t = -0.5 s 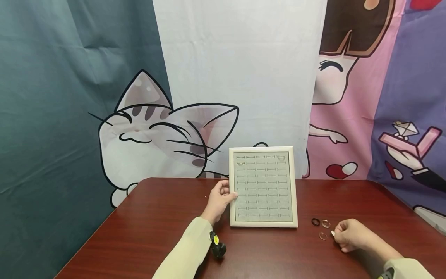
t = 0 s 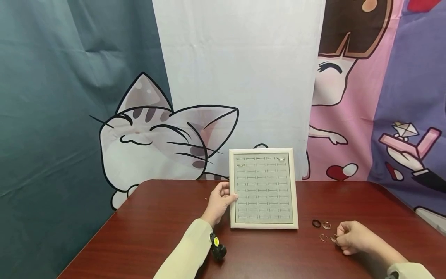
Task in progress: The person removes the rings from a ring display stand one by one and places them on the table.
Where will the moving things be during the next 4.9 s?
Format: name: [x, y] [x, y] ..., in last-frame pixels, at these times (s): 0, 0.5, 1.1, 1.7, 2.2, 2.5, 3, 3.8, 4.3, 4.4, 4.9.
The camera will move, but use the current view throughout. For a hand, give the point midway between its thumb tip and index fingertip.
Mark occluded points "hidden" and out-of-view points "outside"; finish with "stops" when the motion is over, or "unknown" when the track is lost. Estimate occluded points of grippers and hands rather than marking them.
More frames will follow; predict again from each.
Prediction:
thin silver ring: [282, 160] [282, 160] [282, 160] [279, 160] [279, 160] [279, 159] [278, 159] [285, 160] [294, 173] [300, 177] [318, 193]
right hand: [341, 243] [330, 217] [296, 175] [284, 162] [284, 161] [284, 160] [284, 161] [287, 163] [297, 179] [302, 182] [322, 201]

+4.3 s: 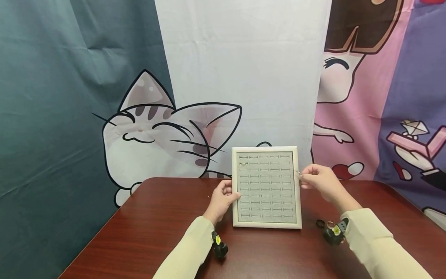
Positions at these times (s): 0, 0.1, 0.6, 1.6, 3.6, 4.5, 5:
thin silver ring: [298, 173] [304, 176] [323, 193] [334, 242] [334, 253] stops
right hand: [301, 179] [306, 182] [326, 201] [341, 248] [318, 216] [266, 173] [250, 167]

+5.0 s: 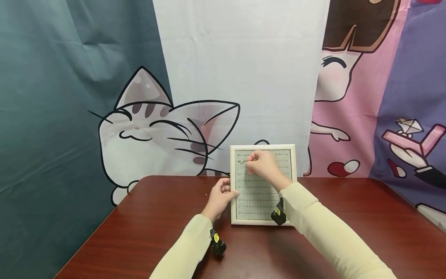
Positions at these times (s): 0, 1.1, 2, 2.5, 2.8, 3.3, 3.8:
gold ring with small pearl: [242, 162] [241, 162] [241, 163] [258, 163] [267, 163] [293, 182] [319, 198]

